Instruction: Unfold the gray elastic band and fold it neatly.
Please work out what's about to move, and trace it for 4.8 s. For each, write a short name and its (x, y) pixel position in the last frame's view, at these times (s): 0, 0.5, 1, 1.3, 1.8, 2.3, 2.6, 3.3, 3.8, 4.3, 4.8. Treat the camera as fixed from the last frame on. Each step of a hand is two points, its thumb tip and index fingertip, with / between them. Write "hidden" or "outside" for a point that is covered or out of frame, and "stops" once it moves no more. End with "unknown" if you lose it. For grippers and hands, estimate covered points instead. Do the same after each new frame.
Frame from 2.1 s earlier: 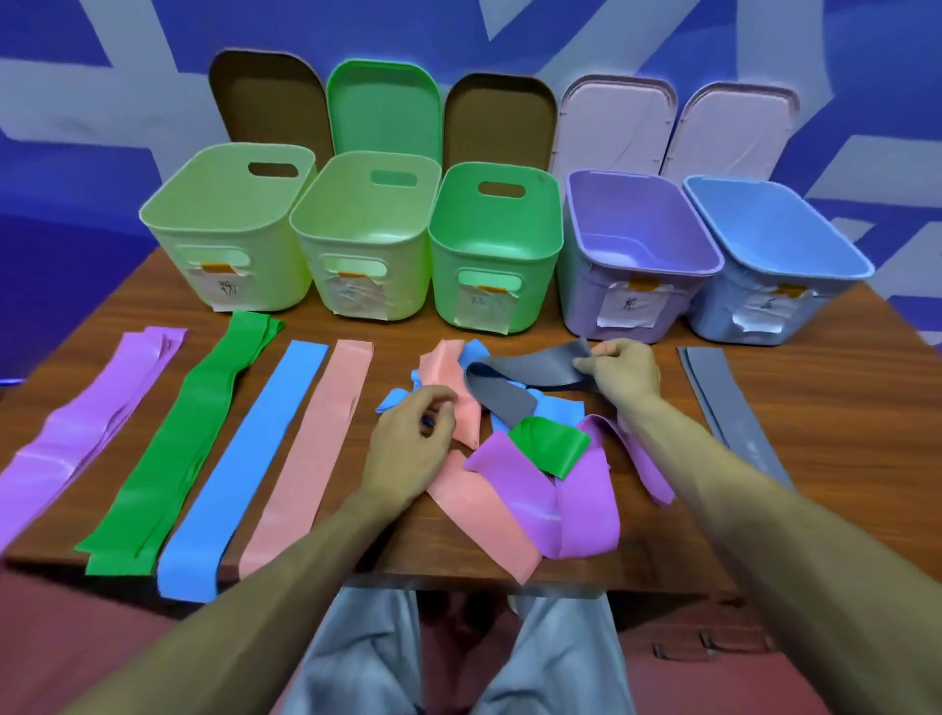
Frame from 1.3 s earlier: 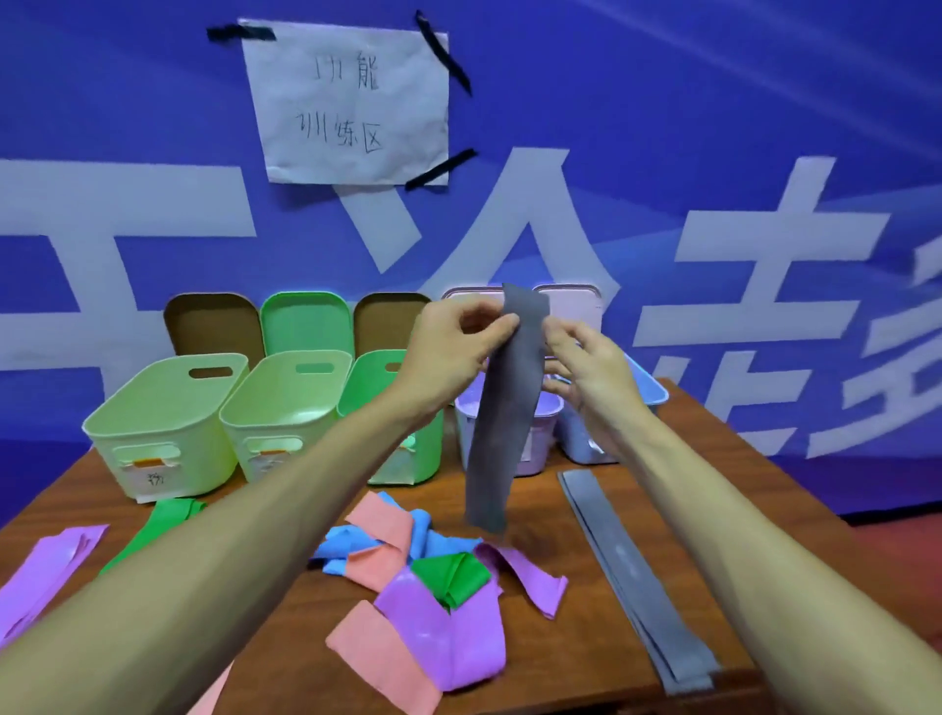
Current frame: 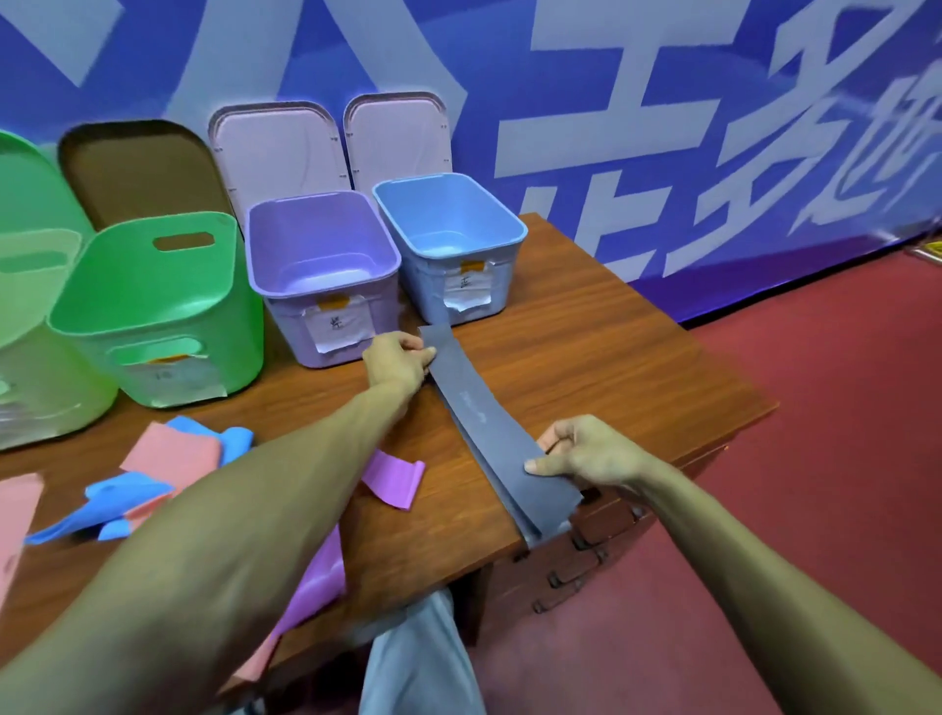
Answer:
gray elastic band: (490, 427) (489, 431) (461, 457) stops
purple elastic band: (331, 545) (331, 545) (331, 545) (314, 503) (236, 522) (173, 312) (147, 345) (90, 455) outside outside outside
left hand: (432, 351)/(427, 349) (435, 379)/(413, 351) (228, 479)/(248, 460) (158, 541)/(183, 519) (257, 436)/(247, 363) (271, 305)/(256, 317) (223, 303)/(215, 314) (109, 279)/(78, 203) outside outside outside
right hand: (525, 470)/(537, 460) (524, 474)/(548, 444) (365, 451)/(376, 424) (388, 485)/(369, 454) (293, 371)/(271, 362) (188, 112)/(184, 90) (203, 201)/(207, 154) (186, 129)/(163, 245) outside outside outside

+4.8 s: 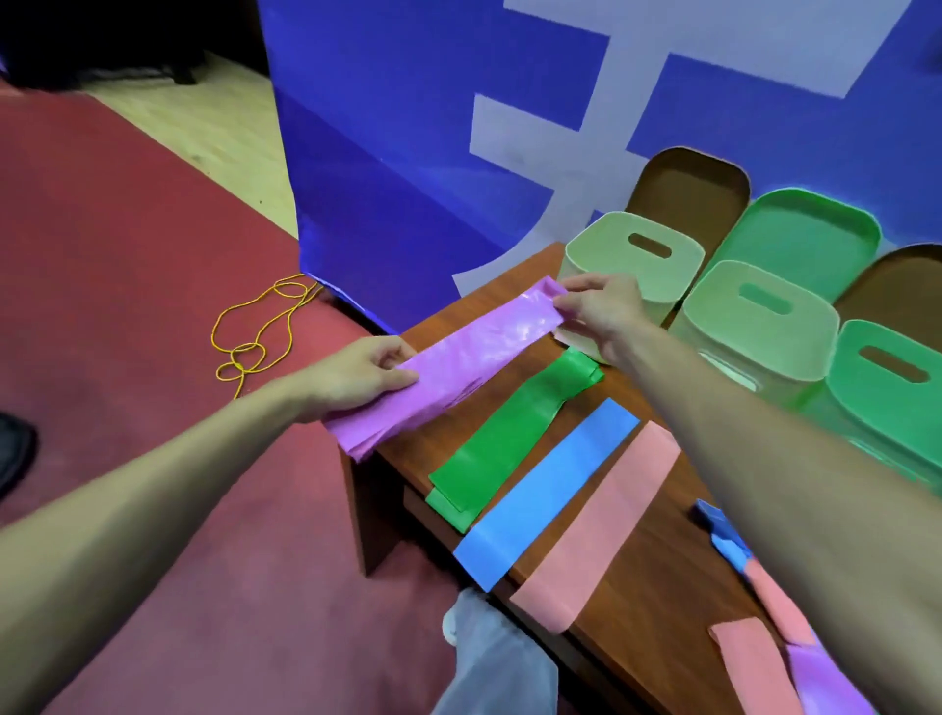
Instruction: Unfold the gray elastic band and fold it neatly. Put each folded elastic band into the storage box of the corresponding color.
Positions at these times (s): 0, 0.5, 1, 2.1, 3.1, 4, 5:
purple elastic band: (453, 366) (437, 385) (427, 378) (427, 378) (427, 378) hidden hidden
purple elastic band: (827, 683) (827, 683) (827, 683) outside outside (474, 371) (428, 383)
left hand: (417, 376)/(419, 377) (418, 393)/(416, 370) (501, 384)/(511, 374) outside/(902, 713) outside (446, 379)/(438, 383) (573, 456)/(596, 448)
right hand: (555, 310)/(553, 291) (518, 329)/(517, 317) (582, 358)/(574, 339) outside outside (593, 327)/(595, 322) (677, 424)/(667, 408)

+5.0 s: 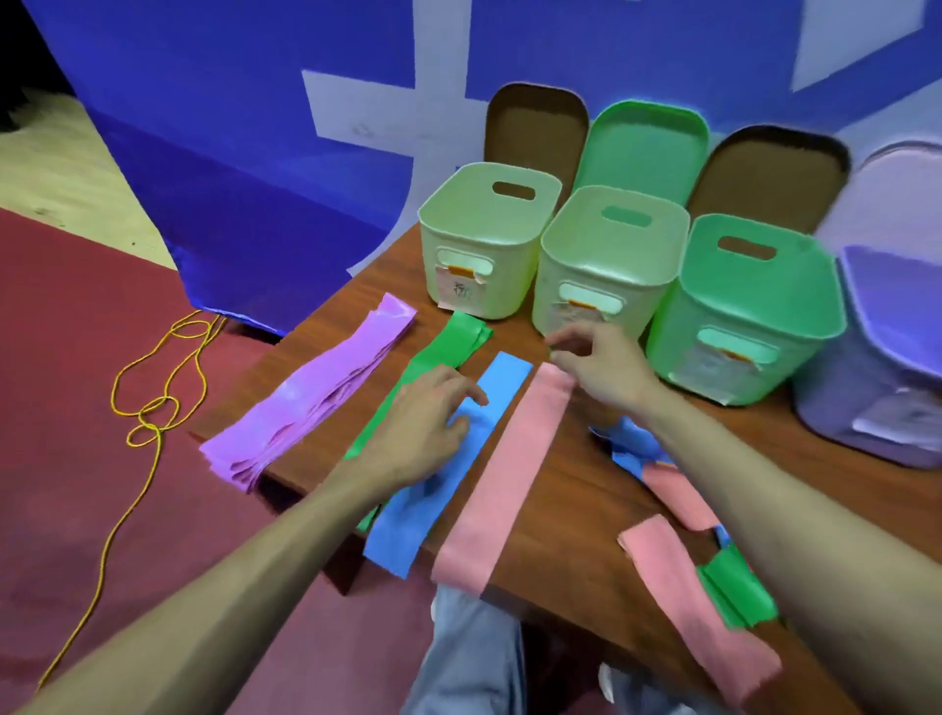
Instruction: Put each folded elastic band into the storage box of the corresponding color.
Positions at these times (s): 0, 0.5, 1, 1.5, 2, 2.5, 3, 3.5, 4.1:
pink elastic band: (692, 604) (689, 605) (691, 588) (694, 598) (680, 595) (744, 593) (882, 595) (580, 519) (511, 481)
left hand: (460, 419)/(482, 404) (676, 542)/(655, 530) (661, 527)/(650, 515) (667, 562)/(686, 546) (667, 572)/(664, 498) (643, 574)/(686, 530) (756, 564)/(772, 551) (522, 548)/(521, 544) (483, 521)/(476, 484)
right hand: (553, 358)/(542, 345) (793, 521)/(790, 508) (797, 532)/(796, 523) (767, 555)/(767, 544) (673, 567)/(666, 556) (791, 536)/(790, 537) (923, 336)/(926, 334) (673, 341)/(675, 326) (582, 367)/(563, 364)

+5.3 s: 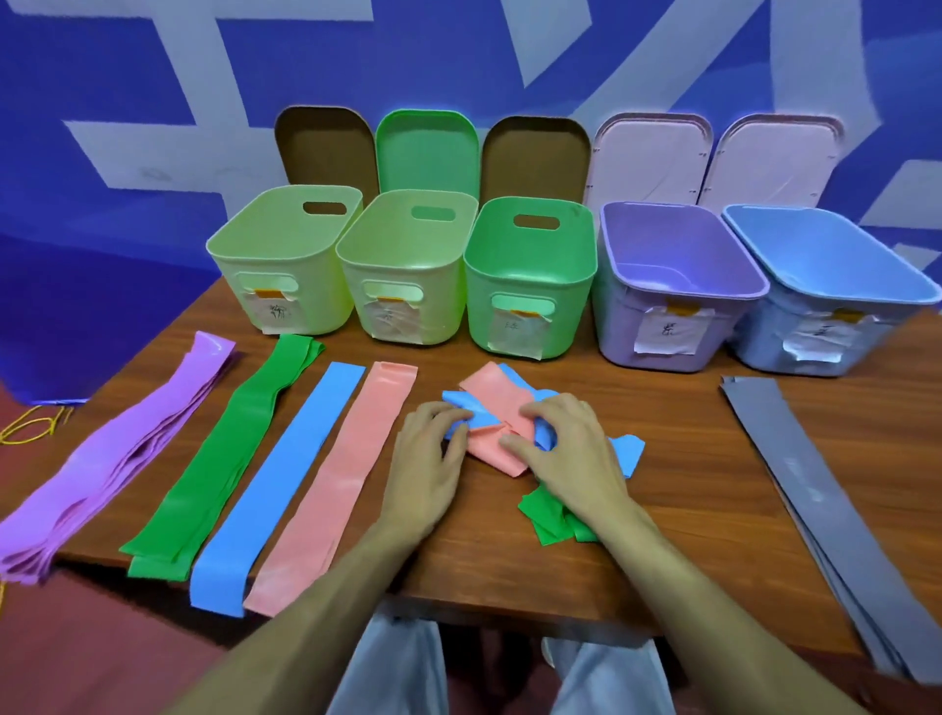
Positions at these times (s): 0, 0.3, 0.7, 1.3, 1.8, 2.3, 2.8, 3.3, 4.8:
pink elastic band: (500, 416) (522, 411) (620, 435) (614, 425) (617, 417) (637, 373) (622, 321) (402, 366) (338, 476)
left hand: (463, 427)/(471, 415) (478, 425)/(473, 422) (469, 424)/(470, 421) (468, 426)/(469, 416) (479, 442)/(470, 415) (585, 423)/(597, 324) (611, 354)/(623, 356) (398, 344)/(445, 290) (331, 512)/(314, 465)
right hand: (508, 437)/(522, 410) (557, 410)/(553, 413) (648, 421)/(638, 419) (567, 526)/(557, 481) (573, 485)/(572, 479) (668, 293)/(654, 295) outside (385, 148)/(372, 130) (388, 352)/(391, 352)

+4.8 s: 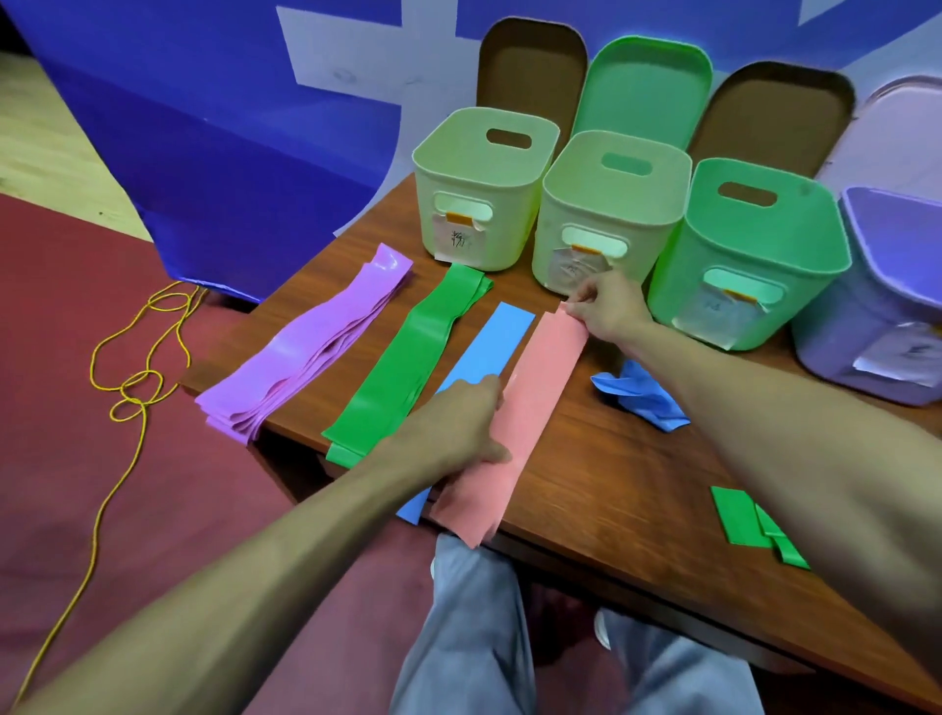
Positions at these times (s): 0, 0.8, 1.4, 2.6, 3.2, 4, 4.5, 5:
pink elastic band: (518, 420) (507, 439) stops
blue elastic band: (639, 394) (639, 394) (707, 402) outside (670, 367) (438, 412) (434, 397) (599, 487)
left hand: (508, 454)/(493, 403) (607, 392)/(617, 354) (752, 383)/(744, 383) (941, 315)/outside (576, 385)/(567, 378) (433, 441)/(414, 425) (442, 421)/(427, 392) (519, 396)/(528, 387)
right hand: (565, 307)/(567, 307) (762, 417)/(752, 400) (826, 439)/(817, 437) outside (819, 117)/(807, 115) (532, 285)/(518, 284) (535, 292)/(522, 293) (642, 306)/(621, 294)

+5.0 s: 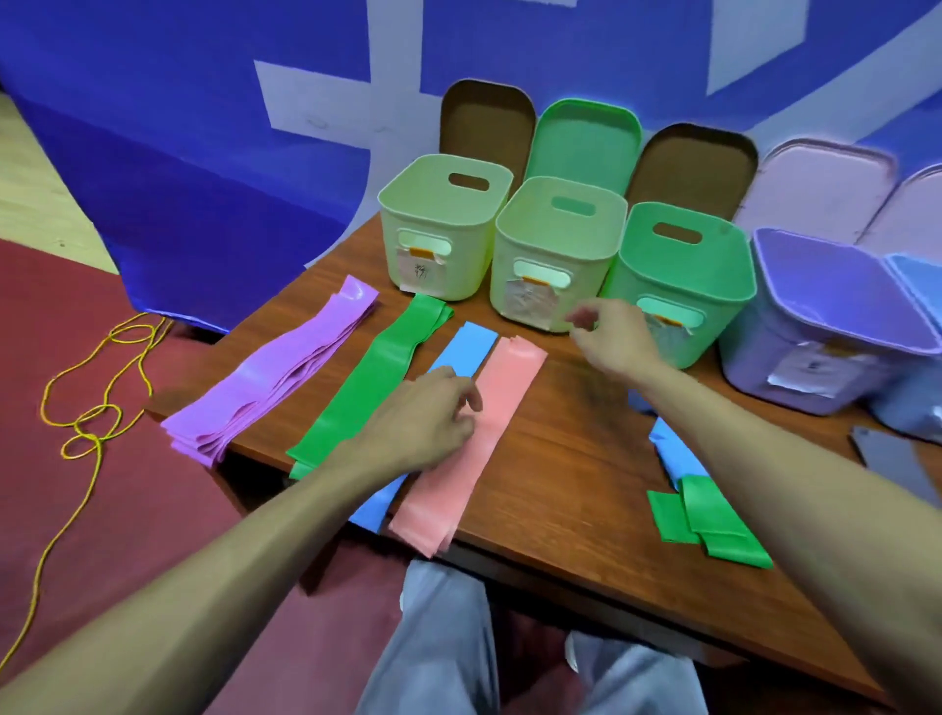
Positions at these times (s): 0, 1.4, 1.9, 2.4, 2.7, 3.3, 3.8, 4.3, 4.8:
blue elastic band: (673, 445) (805, 426) (867, 322) (741, 296) (538, 351) (413, 404) (419, 415) (433, 412) (433, 412)
left hand: (472, 412)/(481, 404) (775, 314)/(782, 304) (830, 24)/(817, 94) (659, 384)/(674, 374) (479, 417)/(481, 404) (396, 450)/(388, 431) (402, 445)/(400, 399) (541, 427)/(548, 416) (683, 518)/(672, 497)
right hand: (583, 330)/(566, 320) (810, 326)/(782, 326) (853, 164)/(869, 141) (801, 125)/(817, 106) (641, 212)/(651, 192) (483, 308)/(487, 295) (492, 331)/(485, 319) (631, 377)/(624, 367) (748, 499)/(746, 485)

